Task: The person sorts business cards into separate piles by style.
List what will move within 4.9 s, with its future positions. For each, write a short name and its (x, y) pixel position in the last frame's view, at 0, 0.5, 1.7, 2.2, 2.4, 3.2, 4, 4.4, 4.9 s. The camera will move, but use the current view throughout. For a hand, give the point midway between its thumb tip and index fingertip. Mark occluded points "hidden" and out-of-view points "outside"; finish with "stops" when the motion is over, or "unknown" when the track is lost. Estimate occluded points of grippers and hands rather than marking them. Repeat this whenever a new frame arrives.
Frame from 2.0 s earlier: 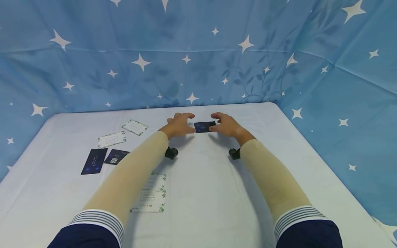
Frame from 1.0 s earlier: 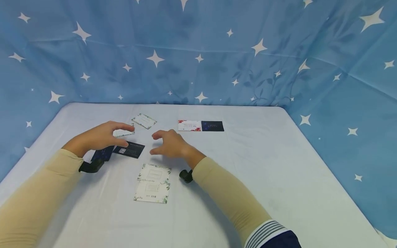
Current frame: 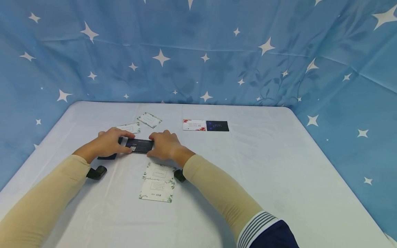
black business card with QR code: (140, 146) (156, 140) (203, 128) (219, 124) (219, 124) (218, 124) (218, 124) (214, 125) (214, 125)
left hand: (135, 144) (146, 141) (196, 126) (212, 124) (213, 123) (214, 125) (214, 124) (211, 120) (192, 121)
right hand: (150, 146) (168, 139) (217, 128) (231, 123) (232, 123) (231, 124) (229, 124) (227, 120) (201, 122)

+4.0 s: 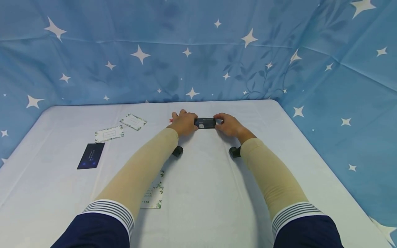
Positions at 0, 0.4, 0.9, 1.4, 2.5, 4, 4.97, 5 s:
dark blue business card: (91, 156) (91, 156) (91, 156) (91, 156) (86, 157) (136, 148) (141, 147) (141, 147)
left hand: (202, 123) (198, 119) (179, 121) (145, 132) (87, 157) (139, 157) (136, 144) (136, 144)
right hand: (218, 121) (215, 118) (188, 123) (159, 136) (142, 146) (147, 150) (153, 145) (153, 144)

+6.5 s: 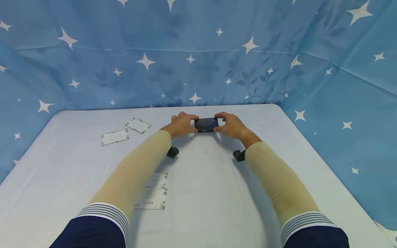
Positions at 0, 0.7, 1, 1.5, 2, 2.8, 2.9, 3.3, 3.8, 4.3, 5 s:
white card with green leaf border: (156, 180) (156, 180) (156, 180) (156, 180) (156, 180) (156, 180) (156, 180) (156, 180) (146, 175) (148, 174) (150, 156)
left hand: (201, 125) (203, 127) (203, 126) (204, 125) (194, 124) (164, 142) (159, 146) (144, 169) (143, 174) (145, 172) (146, 155)
right hand: (217, 122) (219, 125) (218, 125) (219, 126) (214, 124) (183, 145) (178, 149) (166, 174) (166, 174) (167, 171) (168, 154)

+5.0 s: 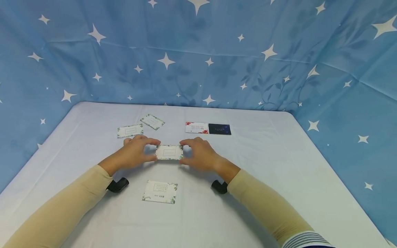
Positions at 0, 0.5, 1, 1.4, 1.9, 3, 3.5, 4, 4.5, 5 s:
white card with green leaf border: (169, 152) (173, 128) stops
white card with green leaves and bold text: (160, 192) (160, 192) (160, 192) (160, 192) (160, 192) (160, 192) (164, 183) (168, 177) (168, 164) (172, 140)
left hand: (161, 151) (168, 129) (168, 127) (165, 126) (168, 125) (163, 172) (163, 178) (163, 176) (164, 162) (166, 140)
right hand: (182, 152) (185, 128) (184, 126) (183, 126) (184, 126) (173, 179) (175, 186) (179, 174) (181, 164) (185, 141)

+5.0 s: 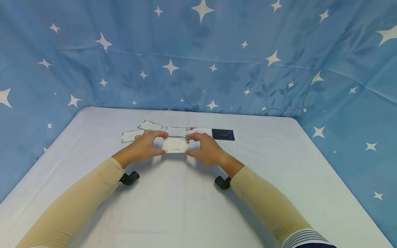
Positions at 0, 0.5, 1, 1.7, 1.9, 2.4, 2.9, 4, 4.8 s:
white card with green leaves and bold text: (176, 145) (177, 133) stops
white card with green leaf border: (151, 126) (151, 126) hidden hidden hidden (152, 126) (152, 138) (170, 149) (174, 141)
white card with green leaf border: (131, 136) (131, 136) (131, 136) (131, 136) (131, 136) (129, 132) (127, 128) (130, 130) (130, 130)
left hand: (169, 144) (172, 131) (171, 129) (171, 129) (170, 128) (154, 130) (154, 141) (168, 148) (168, 140)
right hand: (189, 145) (189, 133) (187, 131) (187, 131) (186, 130) (180, 133) (176, 136) (180, 148) (184, 142)

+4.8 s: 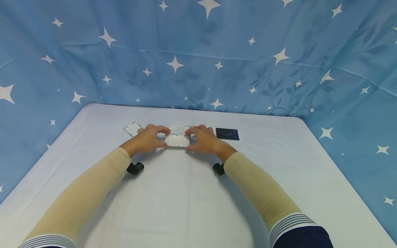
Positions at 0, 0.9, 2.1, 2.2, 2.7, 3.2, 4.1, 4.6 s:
white card with green leaf border: (177, 141) (179, 129) stops
white card with green leaf border: (134, 130) (134, 130) (134, 130) (135, 130) (138, 131) (142, 133) (167, 144) (171, 144)
left hand: (171, 139) (174, 127) (172, 123) (168, 123) (138, 127) (140, 130) (162, 142) (166, 141)
right hand: (188, 141) (190, 128) (187, 127) (186, 127) (181, 129) (179, 132) (178, 141) (181, 144)

